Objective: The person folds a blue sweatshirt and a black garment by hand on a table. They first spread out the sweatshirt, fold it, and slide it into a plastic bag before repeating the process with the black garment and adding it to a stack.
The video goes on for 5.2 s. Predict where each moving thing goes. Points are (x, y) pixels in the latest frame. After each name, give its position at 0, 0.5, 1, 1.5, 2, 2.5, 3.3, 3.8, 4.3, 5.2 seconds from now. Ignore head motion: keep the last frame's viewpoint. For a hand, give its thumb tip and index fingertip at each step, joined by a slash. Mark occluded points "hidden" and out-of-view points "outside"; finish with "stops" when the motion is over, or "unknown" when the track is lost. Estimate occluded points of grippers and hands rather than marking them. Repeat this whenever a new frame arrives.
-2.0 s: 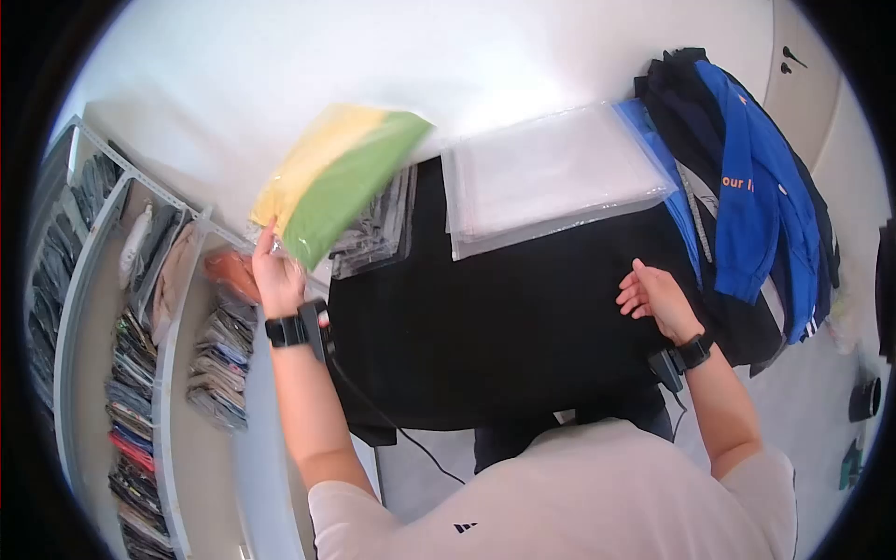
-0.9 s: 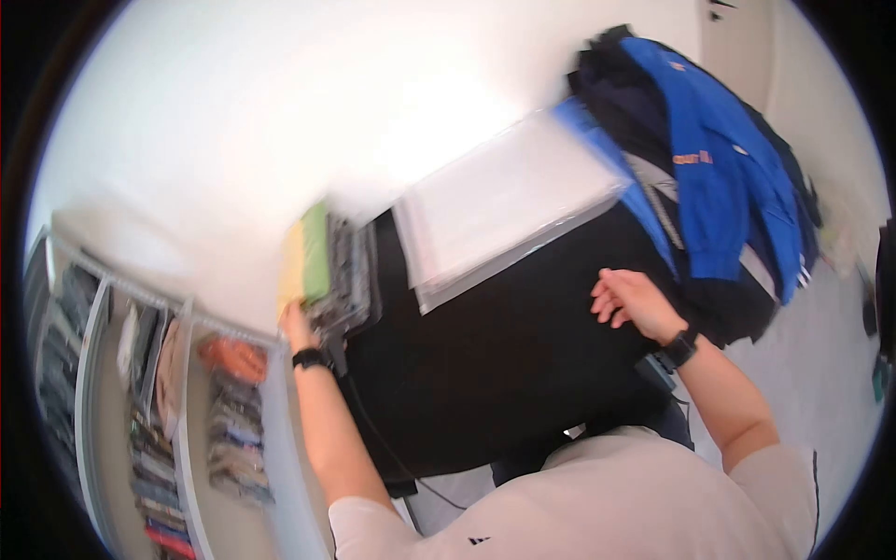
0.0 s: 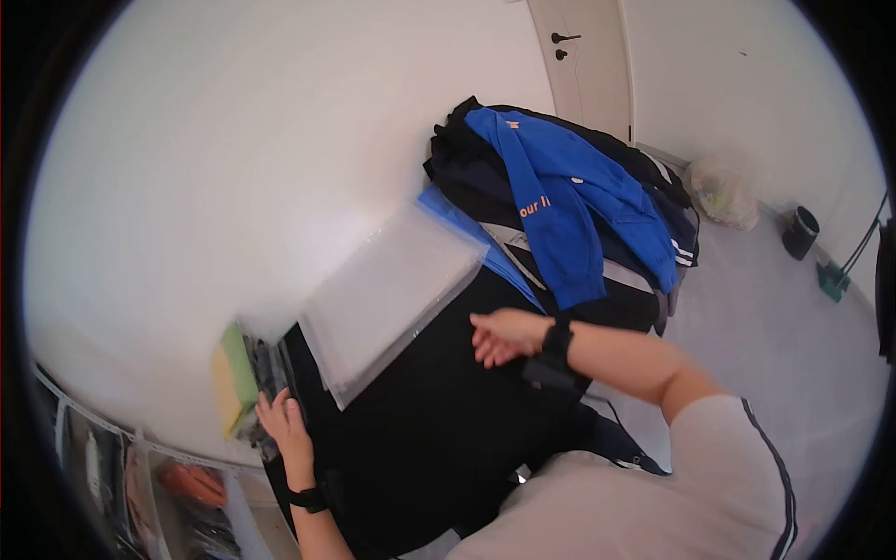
blue Colorado sweatshirt: (577, 203) (582, 185) (513, 278) (550, 339) (547, 341) (397, 407) (258, 473) (194, 454) (243, 493) (432, 388)
left hand: (291, 404)/(283, 392) (364, 440)/(365, 424) (327, 435)/(345, 399) (449, 458)/(431, 421) (435, 445)/(427, 406) (221, 481)/(225, 467) (155, 520)/(178, 522) unknown
right hand: (470, 318)/(478, 344) (523, 175)/(522, 174) (368, 387)/(338, 349) (568, 344)/(551, 332) (600, 219)/(585, 209) (388, 85)/(379, 96) (244, 177)/(283, 176) (170, 210)/(172, 198) (245, 193)/(229, 210) (626, 205)/(617, 213)

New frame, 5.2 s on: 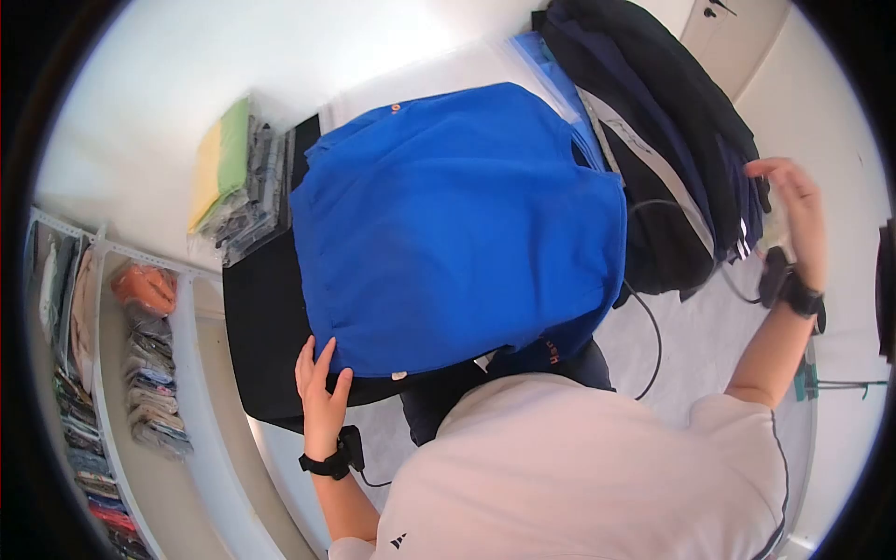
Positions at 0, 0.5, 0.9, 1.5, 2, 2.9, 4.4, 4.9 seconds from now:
blue Colorado sweatshirt: (455, 231) (457, 239) (442, 252) (453, 261) (456, 288) (446, 227) (465, 221) (476, 222)
left hand: (347, 372)/(332, 342) (337, 363)/(328, 343) (346, 377)/(335, 357) (343, 410)/(335, 395) (323, 420)/(326, 406) (322, 334)/(297, 306) (330, 335)/(310, 311) (316, 337)/(295, 314)
right hand: (773, 173)/(757, 172) (620, 257)/(627, 277) (614, 270)/(615, 274) (605, 321)/(599, 306) (682, 339)/(660, 308) (631, 248)/(631, 243) (608, 197)/(607, 192) (636, 208)/(638, 212)

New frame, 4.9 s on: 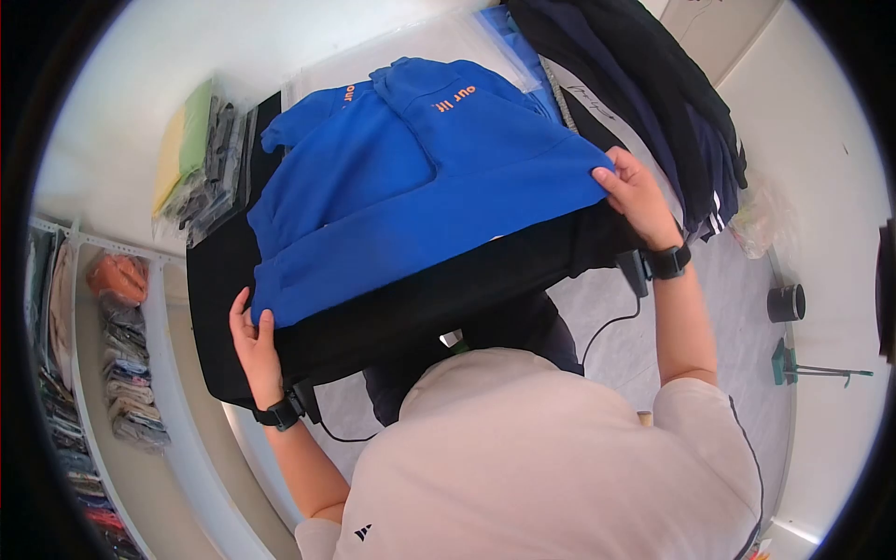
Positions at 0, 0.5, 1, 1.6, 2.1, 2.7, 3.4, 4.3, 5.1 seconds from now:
blue Colorado sweatshirt: (420, 185) (387, 205) (396, 200) (439, 188) (472, 181) (467, 179) (439, 193) (407, 200) (412, 208)
left hand: (267, 311)/(248, 288) (262, 311)/(248, 284) (267, 290)/(258, 272) (391, 82)/(400, 62) (429, 85)/(442, 78) (319, 88)/(309, 78) (214, 168)/(233, 137) (284, 347)/(293, 304) (268, 345)/(284, 303)
right hand: (594, 170)/(597, 175) (572, 197)/(585, 194) (568, 189)/(573, 185) (600, 214)/(590, 206) (611, 217)/(597, 213) (596, 219)/(602, 216) (599, 220)/(610, 215) (592, 219)/(604, 214) (577, 181)/(595, 178)

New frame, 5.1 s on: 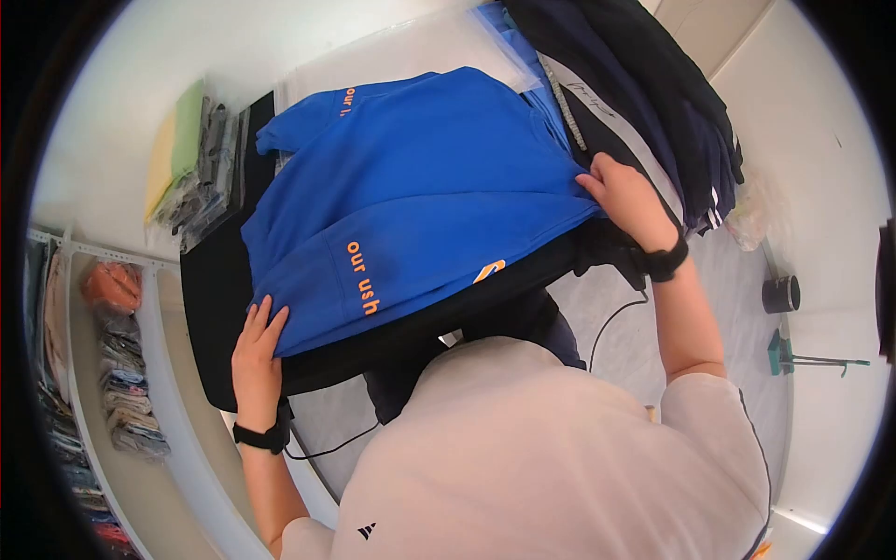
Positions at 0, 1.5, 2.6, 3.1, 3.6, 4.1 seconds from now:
blue Colorado sweatshirt: (413, 210) (385, 213) (380, 257) (412, 258) (430, 243) (432, 237)
left hand: (267, 355)/(282, 311) (270, 212)/(268, 210) (259, 271)/(262, 264) (367, 194)/(392, 145) (324, 238)/(352, 190) (326, 374)/(336, 340)
right hand: (580, 180)/(597, 177) (420, 66)/(423, 61) (491, 163)/(485, 144) (453, 141)/(432, 124) (533, 104)/(511, 97) (540, 136)/(519, 115)

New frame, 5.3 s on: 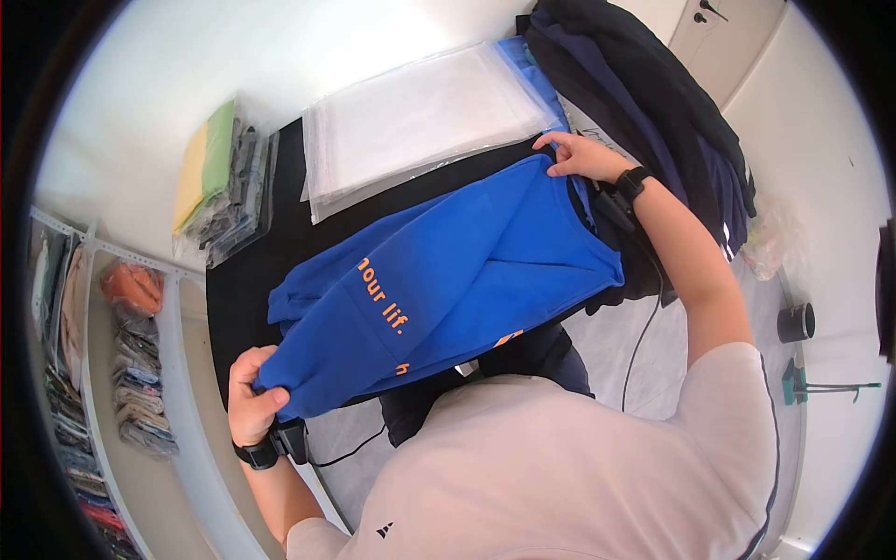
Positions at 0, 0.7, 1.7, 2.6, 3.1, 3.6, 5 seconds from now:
blue Colorado sweatshirt: (445, 280) (447, 284) (431, 286) (422, 286) (424, 284) (423, 286) (470, 267)
left hand: (286, 394)/(278, 362) (275, 402)/(251, 349) (259, 308)/(247, 284) (274, 320)/(283, 336) (281, 322)/(289, 324) (294, 311)/(297, 318) (399, 322)/(408, 297)
right hand: (552, 174)/(536, 153) (551, 175)/(547, 173) (541, 169)/(546, 172) (367, 353)/(350, 313) (369, 357)/(351, 318) (370, 357)/(351, 318) (430, 268)/(417, 266)

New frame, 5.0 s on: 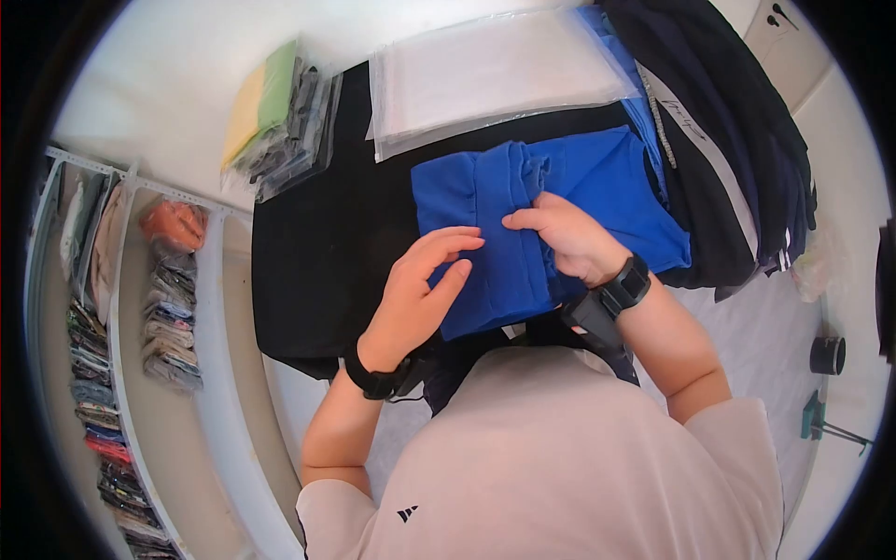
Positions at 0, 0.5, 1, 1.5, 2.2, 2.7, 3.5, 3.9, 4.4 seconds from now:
blue Colorado sweatshirt: (539, 224) (542, 230) (540, 230) (603, 205) (586, 211) (586, 211) (586, 211) (593, 213) (571, 258)
left hand: (467, 267)/(479, 240) (435, 253)/(412, 229) (459, 214)/(466, 204) (625, 232)/(627, 176) (612, 278)/(620, 226) (616, 295)/(624, 230) (540, 170)/(518, 143) (594, 200)/(587, 184) (526, 289)/(575, 271)
right hand: (505, 214)/(489, 212) (571, 207)/(586, 154) (522, 265)/(527, 214) (629, 243)/(599, 209) (663, 330)/(649, 338) (637, 270)/(635, 225) (611, 266)/(615, 218) (618, 274)/(629, 226) (654, 195)/(596, 219)

